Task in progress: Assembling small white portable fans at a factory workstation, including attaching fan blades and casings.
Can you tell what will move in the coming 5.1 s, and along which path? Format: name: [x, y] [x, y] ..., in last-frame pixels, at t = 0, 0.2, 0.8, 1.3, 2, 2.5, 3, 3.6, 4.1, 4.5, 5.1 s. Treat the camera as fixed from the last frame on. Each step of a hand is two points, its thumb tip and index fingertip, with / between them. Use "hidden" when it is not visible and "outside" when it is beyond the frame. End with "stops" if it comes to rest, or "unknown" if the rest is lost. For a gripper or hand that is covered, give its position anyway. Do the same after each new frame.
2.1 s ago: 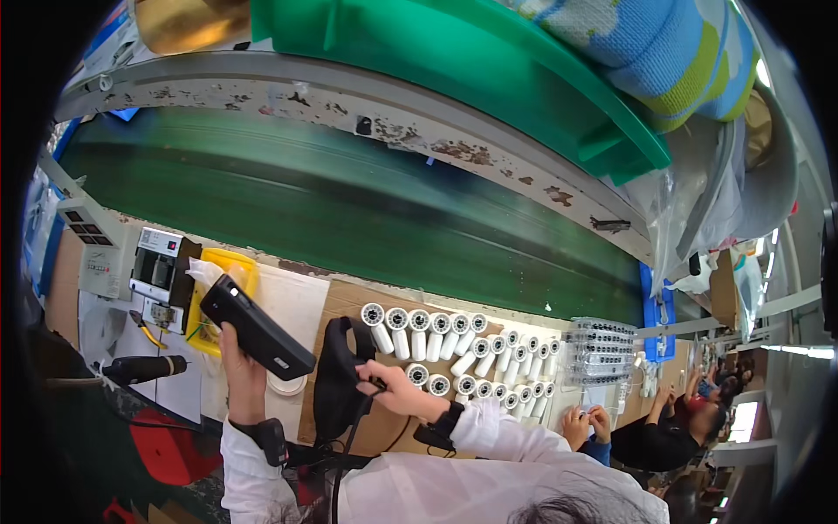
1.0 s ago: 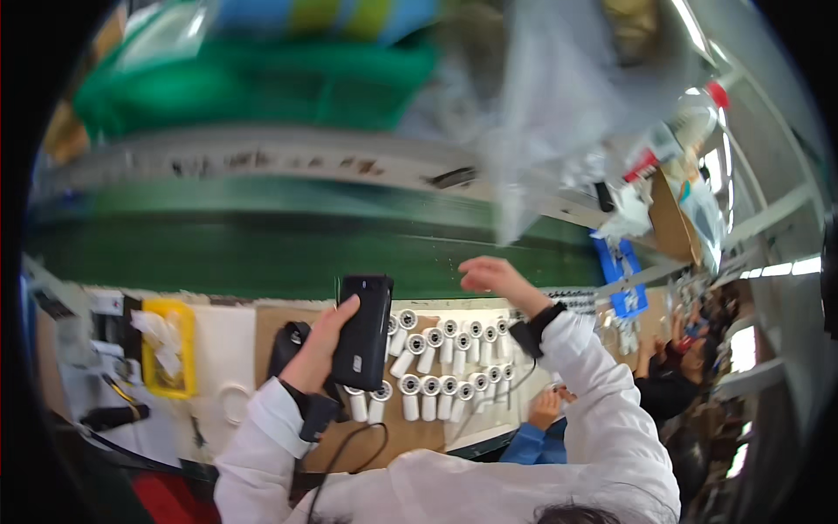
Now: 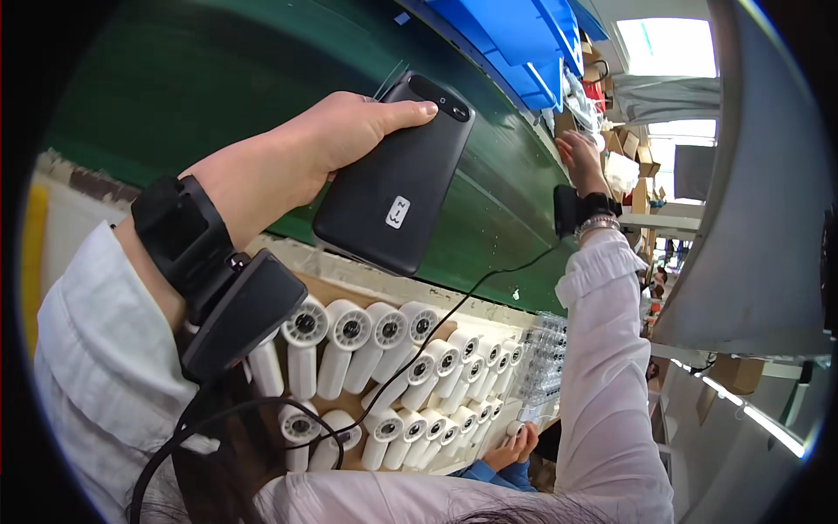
black power bank: [397, 174] [417, 169] [482, 148] [527, 146] [523, 147] [522, 140] [522, 148] [514, 157] [514, 160] [528, 158] hidden
metal tweezers: [389, 81] [412, 103] [475, 111] [507, 124] [508, 130] [502, 124] [503, 124] [499, 119] [500, 123] stops
white charging cable: hidden [550, 117] [546, 112] [566, 118] [574, 109] [567, 102] [562, 105] [550, 98] [548, 98] [559, 100] [577, 56]
left hand: [436, 121]/[416, 150] [455, 129]/[430, 148] [503, 137]/[488, 137] [529, 152]/[523, 142] [527, 149]/[519, 143] [529, 141]/[521, 132] [528, 142]/[518, 140] [525, 137]/[516, 144] [527, 140]/[516, 147] [522, 134]/[503, 137] [515, 134]/[507, 141]
right hand: [566, 131]/[563, 131] [549, 121]/[549, 120] [556, 105]/[546, 98] [577, 114]/[568, 105] [565, 115]/[564, 107] [554, 108]/[554, 104] [555, 156]/[539, 140] [518, 178]/[514, 158] [522, 180]/[516, 162] [539, 172]/[532, 158] [569, 60]/[561, 60]

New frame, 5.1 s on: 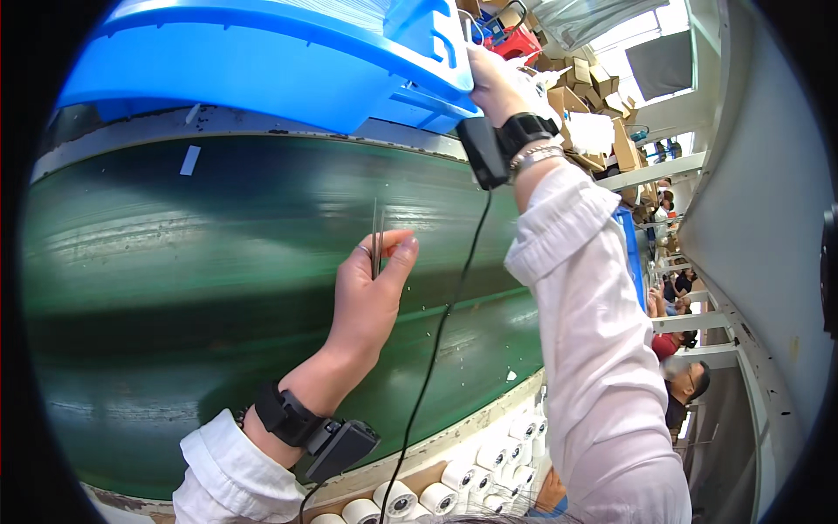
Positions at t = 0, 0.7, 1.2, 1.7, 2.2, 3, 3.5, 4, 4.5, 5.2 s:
metal tweezers: [377, 236] [363, 207] [257, 432] outside hidden hidden outside outside outside outside
left hand: [412, 241]/[412, 243] [385, 230]/[390, 233] [283, 346]/[320, 284] unknown
right hand: [460, 37]/[451, 42] [456, 52]/[456, 54] [563, 62]/[555, 70] outside/[388, 498] unknown

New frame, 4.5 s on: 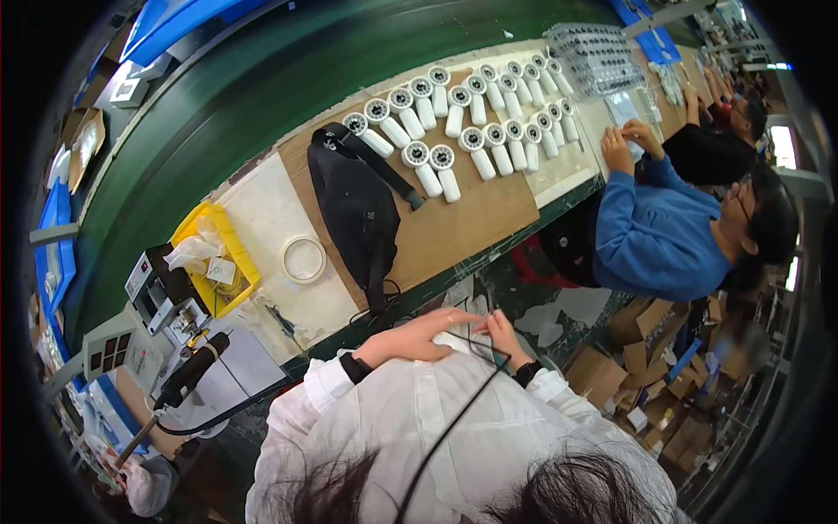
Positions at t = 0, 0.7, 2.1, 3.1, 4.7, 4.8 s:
metal tweezers: [491, 303] [452, 240] [437, 223] stops
left hand: [453, 345]/[472, 317] [468, 324]/[469, 296] unknown
right hand: [488, 318]/[486, 326] [465, 248]/[463, 242] [476, 212]/[465, 206] [551, 338]/[551, 337] [530, 309]/[528, 313] [518, 283]/[515, 286]

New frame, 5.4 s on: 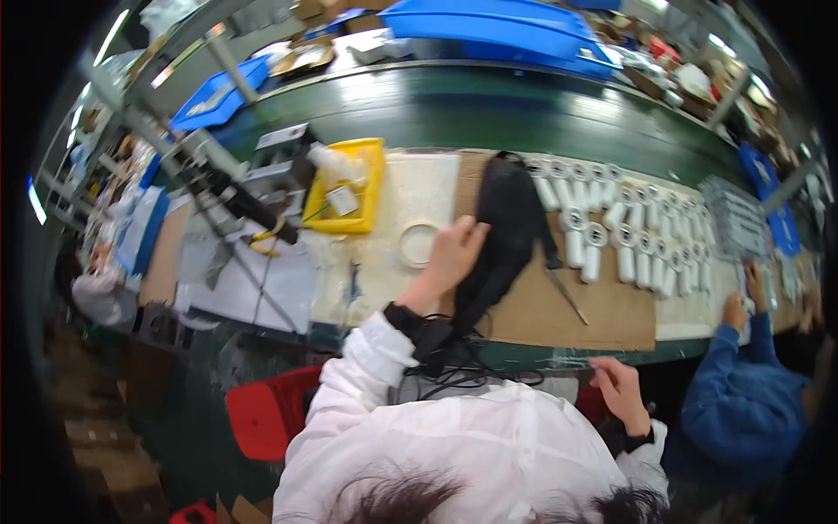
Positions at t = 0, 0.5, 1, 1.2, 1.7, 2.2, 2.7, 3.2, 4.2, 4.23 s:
black waist bag: [504, 236] [416, 229] [392, 223] [392, 225] [399, 214] stops
small white portable fan: [574, 234] [574, 234] [564, 239] [564, 234] [528, 226] [509, 232] [505, 226] [528, 163] [500, 129] [498, 129]
small white portable fan: [593, 250] [593, 250] [593, 250] [593, 250] [593, 250] [586, 251] [590, 197] [574, 194] [551, 127] [549, 128]
left hand: [485, 229]/[468, 235] [395, 207]/[390, 218] [365, 212]/[353, 225] [360, 228]/[353, 229] [539, 249]/[535, 223] [512, 238]/[514, 222] [507, 245]/[512, 222] [535, 174]/[536, 155] [500, 131]/[500, 120] [499, 131]/[499, 119]
right hand: [599, 371]/[594, 362] [596, 263]/[598, 245] [555, 233]/[571, 211] [555, 230]/[571, 210] [534, 228]/[558, 203] [583, 264]/[600, 249] [579, 220]/[571, 212] [589, 200]/[567, 210] [554, 135]/[541, 124] [554, 135]/[541, 124]

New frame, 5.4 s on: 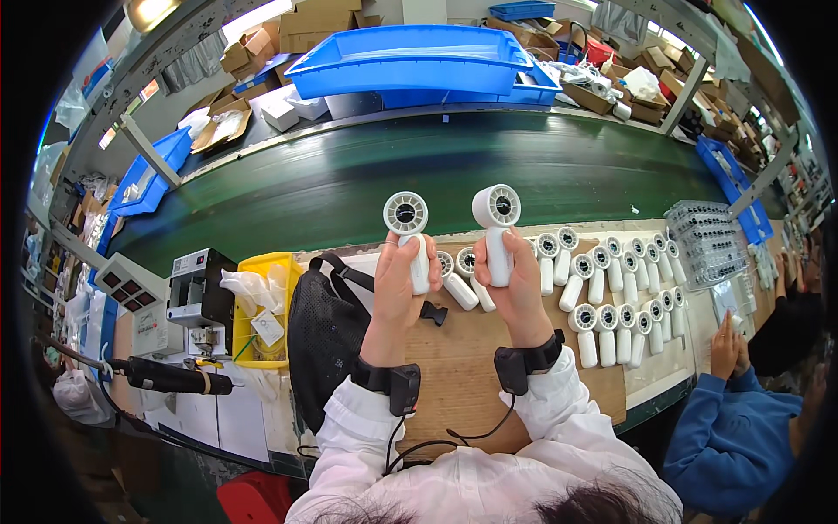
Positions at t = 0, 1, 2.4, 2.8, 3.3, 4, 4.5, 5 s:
small white portable fan: [411, 236] [402, 263] [407, 292] [405, 299] [393, 293] [394, 295] [417, 291] [451, 265]
small white portable fan: [498, 229] [514, 250] [519, 260] [520, 267] [518, 269] [519, 270] [527, 266] [521, 258]
left hand: [411, 238]/[416, 227] [389, 239]/[445, 215] [407, 278]/[455, 262] [401, 284]/[458, 289] [397, 292]/[435, 285] [396, 296]/[435, 292] [406, 269]/[476, 271] [418, 231]/[458, 241]
right hand: [511, 230]/[488, 226] [517, 246]/[485, 237] [518, 261]/[495, 267] [523, 269]/[485, 284] [517, 271]/[480, 283] [521, 272]/[484, 287] [533, 260]/[497, 264] [531, 238]/[491, 223]

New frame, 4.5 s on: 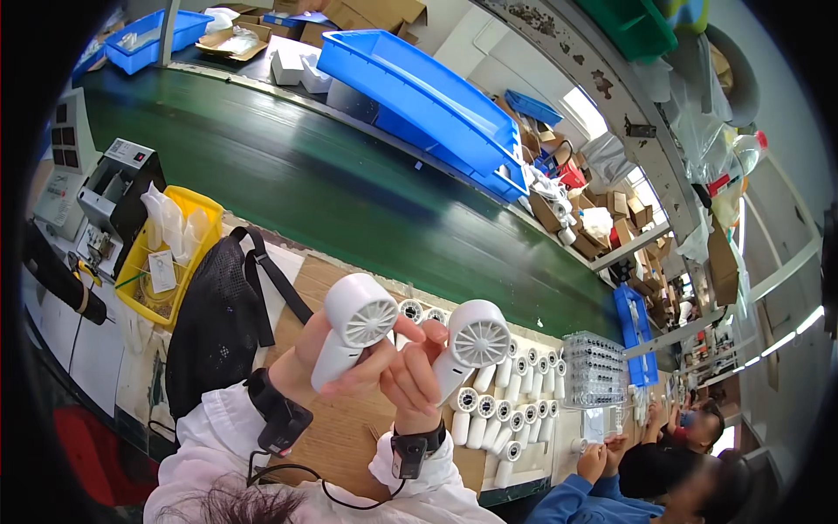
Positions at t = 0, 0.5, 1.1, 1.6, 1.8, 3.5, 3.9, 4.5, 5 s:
small white portable fan: [351, 327] [381, 313] [369, 307] [325, 246] [264, 229] [191, 276] [173, 295] [169, 357] [191, 339]
small white portable fan: [467, 348] [453, 329] [420, 308] [377, 238] [305, 219] [225, 264] [208, 274] [205, 338] [227, 322]
large blue plastic tray: [419, 105] [419, 105] [419, 105] [419, 105] [419, 105] [403, 104] [418, 122] [364, 168] [364, 180]
left hand: [349, 302]/[416, 333] [368, 268]/[396, 294] [407, 332]/[366, 248] [360, 255]/[333, 195] [293, 229]/[273, 183] [220, 277]/[203, 245] [205, 292]/[187, 259] [199, 360]/[175, 316] [219, 341]/[201, 304]
right hand: [462, 342]/[437, 335] [463, 320]/[432, 291] [377, 334]/[412, 303] [398, 233]/[369, 215] [410, 211]/[397, 183] [458, 148]/[462, 129] [474, 179]/[482, 169] [451, 251]/[464, 243] [422, 266]/[433, 260]

